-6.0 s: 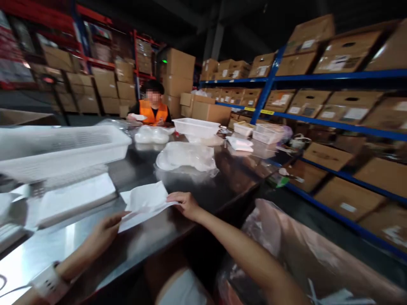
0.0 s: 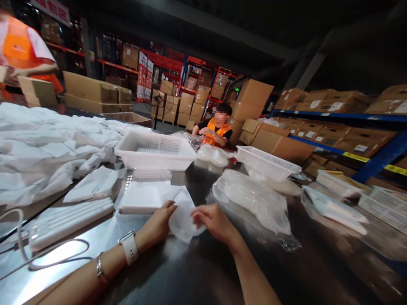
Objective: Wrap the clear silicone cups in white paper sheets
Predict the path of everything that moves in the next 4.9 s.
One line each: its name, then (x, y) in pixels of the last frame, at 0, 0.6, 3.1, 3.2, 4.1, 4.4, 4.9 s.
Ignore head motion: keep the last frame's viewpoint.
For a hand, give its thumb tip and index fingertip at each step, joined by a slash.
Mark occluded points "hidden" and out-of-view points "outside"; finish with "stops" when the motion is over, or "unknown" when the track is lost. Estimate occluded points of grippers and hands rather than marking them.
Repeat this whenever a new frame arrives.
white paper sheet: hidden (175, 197) (200, 215) (200, 215) (194, 216) (195, 218) (195, 220)
right hand: (187, 220)/(188, 227) (198, 227)/(183, 229) (185, 239)/(181, 241) (183, 238)/(179, 242) outside/(286, 294) (207, 237)/(199, 217) (206, 236)/(196, 224)

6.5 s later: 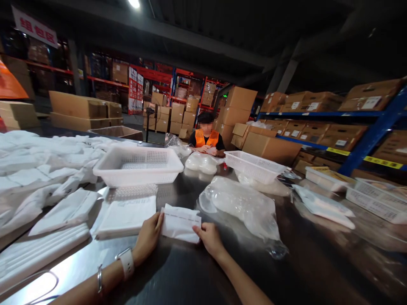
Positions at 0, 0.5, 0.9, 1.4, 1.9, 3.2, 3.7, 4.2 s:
white paper sheet: (181, 224) (183, 221) (183, 221) (183, 225) (183, 227) (179, 212) hidden hidden
left hand: (166, 213)/(167, 222) (161, 212)/(163, 223) (168, 213)/(166, 218) (166, 216)/(165, 226) (163, 220)/(162, 228) (169, 215)/(174, 211) unknown
right hand: (193, 224)/(199, 236) (196, 222)/(201, 236) (198, 218)/(194, 224) (199, 218)/(200, 232) (197, 219)/(204, 233) (196, 208)/(175, 214) (202, 210)/(200, 210) (218, 208)/(215, 203)

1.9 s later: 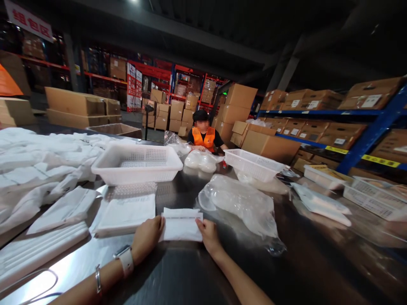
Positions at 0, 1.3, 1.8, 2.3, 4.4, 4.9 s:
white paper sheet: (182, 225) (178, 210) hidden hidden hidden hidden
white paper sheet: hidden hidden hidden (137, 209) (177, 235) (180, 240)
left hand: (163, 218)/(161, 226) (168, 214)/(174, 210) unknown
right hand: (196, 217)/(203, 231) (196, 207)/(174, 212) (201, 208)/(199, 208) (217, 206)/(214, 201) (207, 205)/(208, 210) (222, 204)/(215, 195)

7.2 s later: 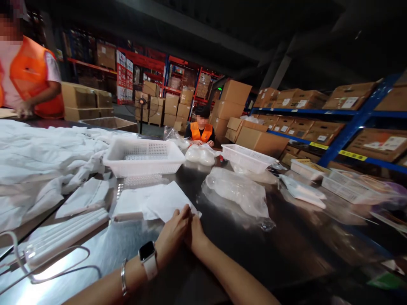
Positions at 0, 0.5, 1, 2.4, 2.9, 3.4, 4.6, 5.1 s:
white paper sheet: (174, 202) (183, 207) (192, 206) (201, 232) (205, 240) (204, 205) (208, 235) (202, 240)

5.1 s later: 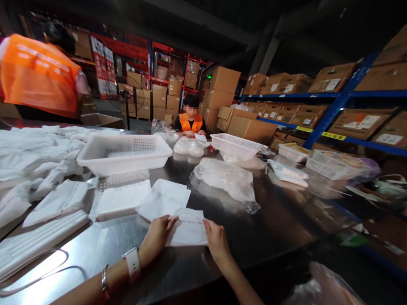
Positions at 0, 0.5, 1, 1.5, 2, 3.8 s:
white paper sheet: (188, 229) (186, 227) (196, 229) (192, 222) (185, 254) hidden
white paper sheet: (163, 200) (163, 200) (163, 200) (163, 200) (163, 200) (186, 217)
left hand: (176, 216)/(171, 229) (169, 214)/(165, 222) (187, 233)/(196, 230) (186, 231)/(178, 199) (192, 239)/(195, 215) (169, 221)/(171, 230)
right hand: (204, 217)/(202, 231) (204, 220)/(203, 232) (211, 223)/(208, 219) (195, 227)/(197, 209) (214, 227)/(206, 209) (206, 186)/(208, 182)

